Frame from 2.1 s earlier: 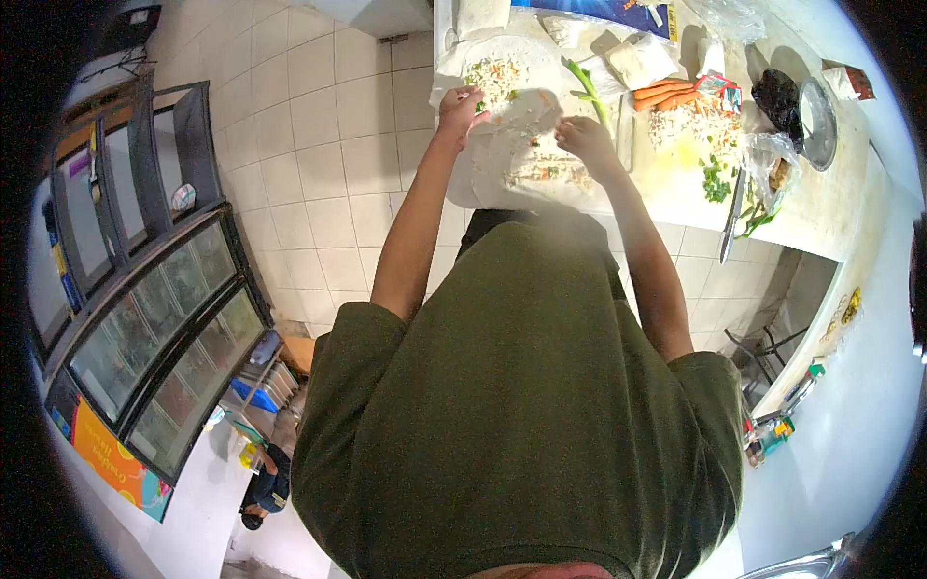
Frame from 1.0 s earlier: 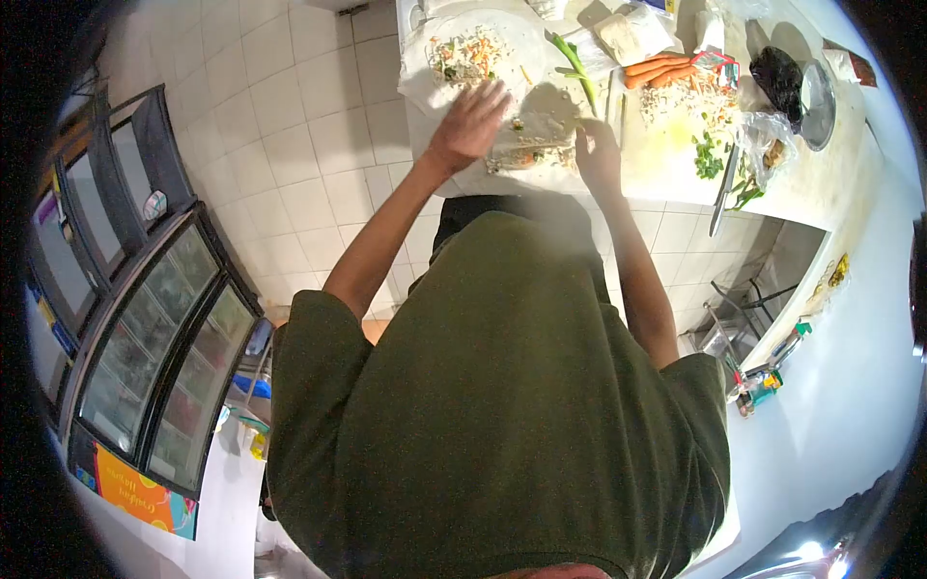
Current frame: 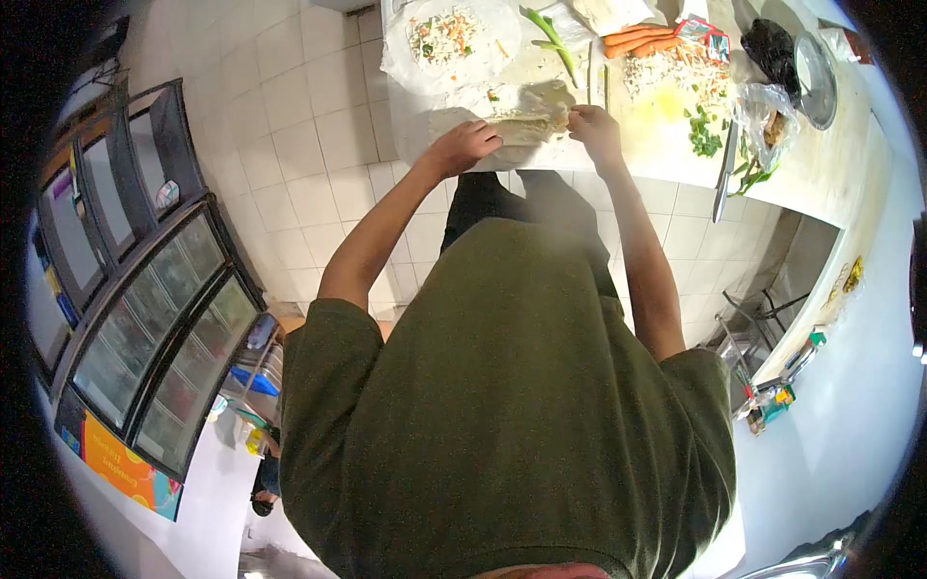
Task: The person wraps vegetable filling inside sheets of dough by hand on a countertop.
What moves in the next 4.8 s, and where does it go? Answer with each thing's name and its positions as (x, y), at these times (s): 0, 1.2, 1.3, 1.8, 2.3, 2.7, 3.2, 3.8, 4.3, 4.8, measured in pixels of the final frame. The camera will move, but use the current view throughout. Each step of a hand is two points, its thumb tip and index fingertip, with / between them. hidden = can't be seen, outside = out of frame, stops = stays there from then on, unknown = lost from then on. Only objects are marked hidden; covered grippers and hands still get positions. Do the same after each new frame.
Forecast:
torn pale dough wrapper with filling bits: (530, 127) (485, 83) (486, 88) (503, 126) (499, 121) (495, 115) (491, 115) (461, 62) (485, 95) (542, 110)
left hand: (483, 148)/(494, 144) (435, 38)/(433, 23) (441, 46)/(438, 28) (453, 146)/(419, 131) (454, 138)/(438, 138) (479, 141)/(462, 140) (478, 124)/(475, 117) (417, 63)/(423, 57) (462, 86)/(475, 80) (528, 111)/(526, 95)
right hand: (571, 112)/(571, 112) (490, 88)/(502, 77) (496, 90)/(506, 85) (518, 135)/(526, 108) (532, 119)/(533, 104) (514, 117)/(524, 107) (498, 114)/(493, 107) (481, 41)/(481, 35) (492, 114)/(485, 87) (543, 111)/(534, 105)

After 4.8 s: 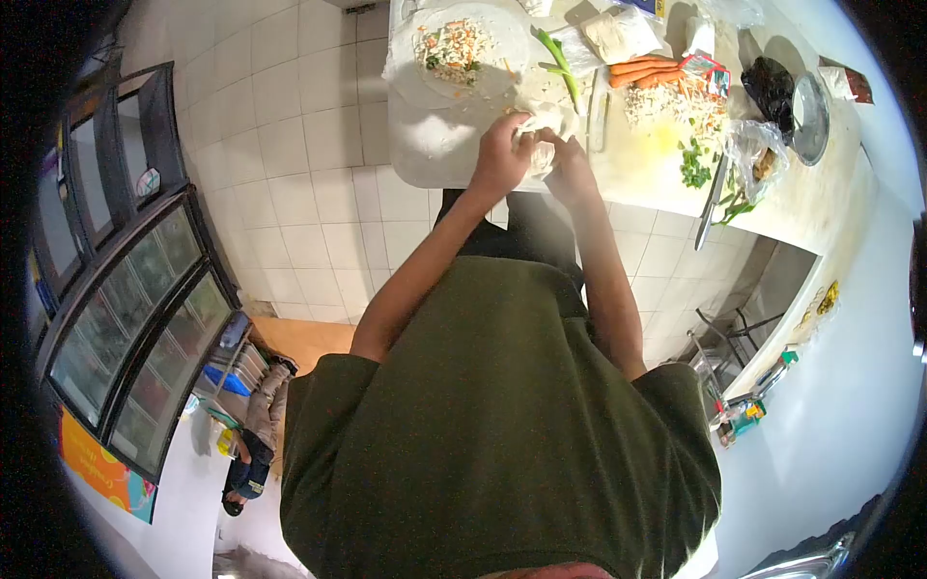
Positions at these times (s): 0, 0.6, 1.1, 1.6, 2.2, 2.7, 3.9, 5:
torn pale dough wrapper with filling bits: (545, 136) (545, 116) (519, 110) (510, 110) (473, 121) (426, 140) (527, 134) (526, 139)
left hand: (533, 138)/(533, 121) (476, 186)/(426, 132) (519, 142)/(496, 106) (457, 158)/(424, 133) (438, 176)/(415, 148) (399, 155)/(397, 133) (526, 157)/(516, 103) (539, 152)/(521, 103)
right hand: (548, 139)/(538, 131) (549, 152)/(556, 118) (532, 131)/(530, 102) (523, 128)/(517, 95) (495, 138)/(482, 112) (433, 171)/(409, 149) (532, 160)/(557, 123) (529, 106)/(537, 80)

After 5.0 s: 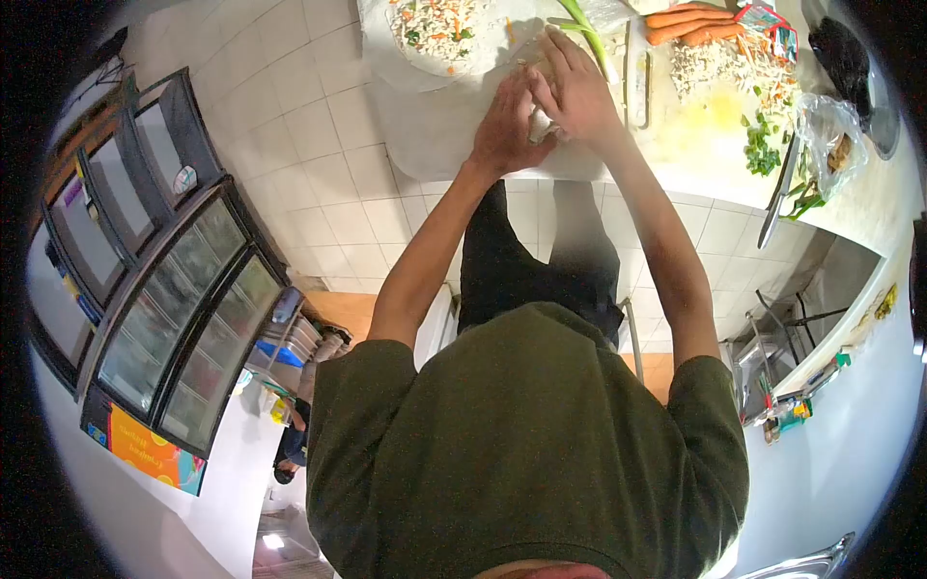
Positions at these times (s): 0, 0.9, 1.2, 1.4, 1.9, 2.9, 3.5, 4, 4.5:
torn pale dough wrapper with filling bits: (540, 119) (539, 101) (561, 113) (560, 103) (569, 108) (549, 96) (572, 109) (534, 114) (576, 74)
green onion stalk: (588, 32) (588, 32) (588, 32) (588, 32) (577, 15) (598, 4) stops
left hand: (561, 133)/(531, 72) (568, 138)/(528, 69) (575, 146)/(544, 68) (568, 133)/(547, 70) (573, 140)/(558, 83) (555, 148)/(523, 69) (581, 128)/(576, 69) (485, 149)/(466, 105) (478, 152)/(466, 115)
right hand: (538, 77)/(546, 42) (542, 93)/(550, 48) (581, 116)/(590, 81) (577, 106)/(599, 74) (607, 59)/(621, 47) (571, 101)/(583, 68) (552, 141)/(584, 61) (522, 124)/(524, 76) (569, 76)/(562, 53)

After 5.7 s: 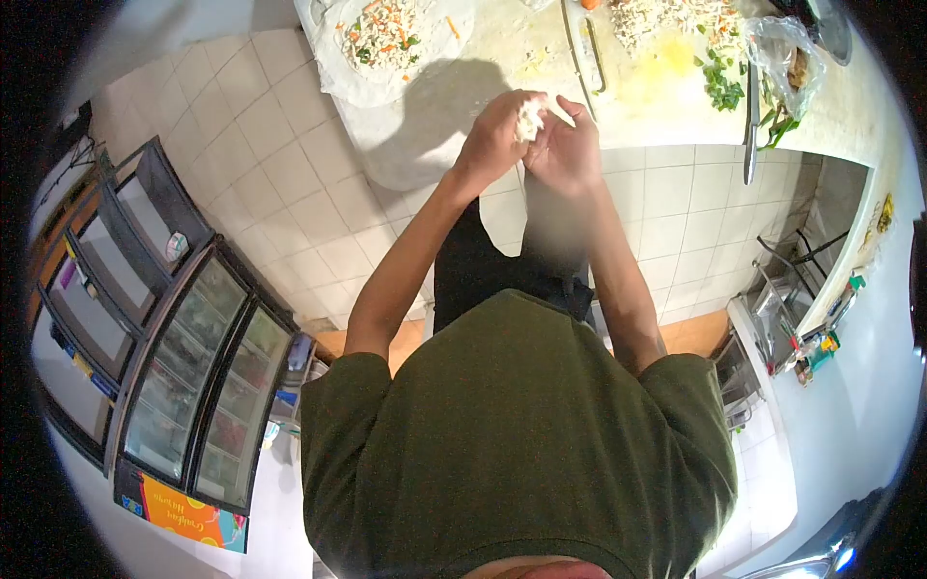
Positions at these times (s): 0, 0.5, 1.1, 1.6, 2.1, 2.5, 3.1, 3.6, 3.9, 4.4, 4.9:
torn pale dough wrapper with filling bits: (530, 119) (559, 57) (498, 132) (493, 109) (477, 121) (510, 100) (496, 122) (457, 94) (456, 70) (526, 95) hidden
left hand: (532, 124)/(536, 91) (565, 66)/(570, 36) (507, 144)/(519, 94) (487, 128)/(431, 94) (473, 124)/(424, 103) (508, 113)/(499, 76) (509, 138)/(498, 84) (451, 165)/(424, 125) (447, 167)/(426, 137) (516, 153)/(494, 114) (536, 137)/(539, 105)
right hand: (568, 99)/(527, 94) (622, 105)/(587, 98) (536, 104)/(576, 76) (524, 82)/(534, 47) (485, 124)/(458, 89) (512, 105)/(535, 51) (497, 124)/(542, 71) (455, 105)/(445, 81) (464, 79)/(451, 66) (540, 61)/(529, 64) (521, 123)/(498, 123)

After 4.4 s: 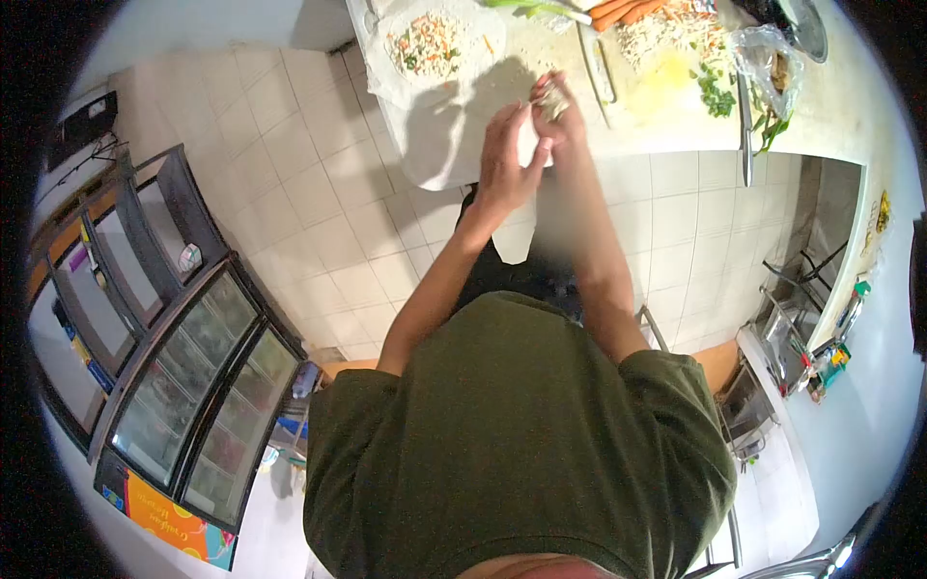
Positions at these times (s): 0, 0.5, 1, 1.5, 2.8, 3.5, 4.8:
torn pale dough wrapper with filling bits: (550, 101) hidden hidden hidden (528, 90) (532, 100) (519, 107)
left hand: (547, 141)/(529, 106) (561, 134)/(564, 105) (498, 112)/(477, 84) (485, 116)/(471, 87) (550, 109)/(513, 69) (538, 133)/(507, 82) (468, 89)/(474, 70)
right hand: (561, 74)/(552, 76) (546, 126)/(526, 127) (524, 64)/(544, 42) (493, 101)/(482, 82) (537, 66)/(563, 31) (566, 49)/(564, 34) (503, 137)/(527, 74)

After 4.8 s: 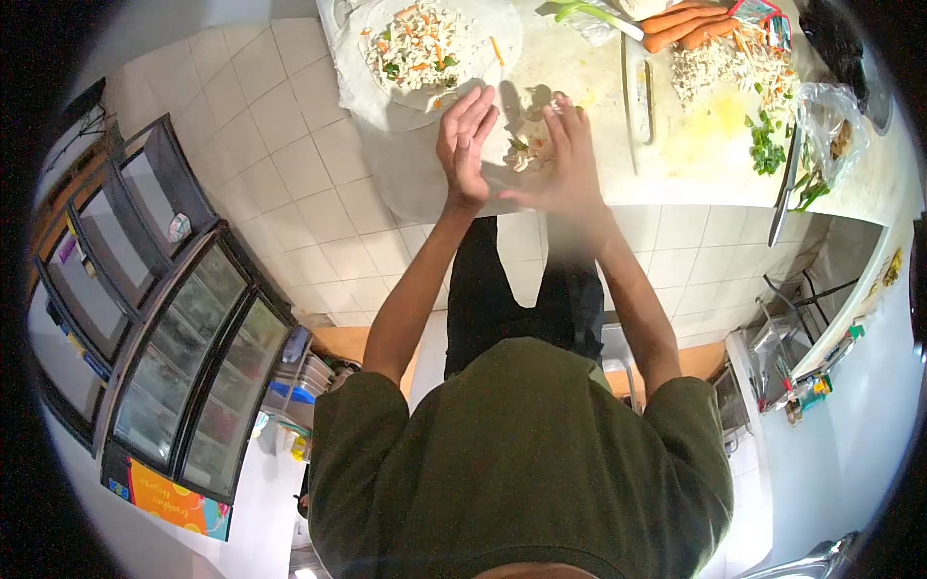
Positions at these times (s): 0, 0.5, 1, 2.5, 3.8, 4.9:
torn pale dough wrapper with filling bits: (530, 146) (495, 130) (553, 76) (624, 157) (671, 180) (656, 170)
left hand: (463, 134)/(475, 92) (471, 165)/(461, 115) (507, 162)/(493, 131) (619, 181)/(629, 158) (511, 160)/(527, 142) (604, 91)/(599, 77)
right hand: (504, 186)/(547, 105) (488, 145)/(483, 116) (548, 57)/(544, 49) (619, 122)/(600, 124) (672, 148)/(658, 145) (664, 138)/(653, 139)

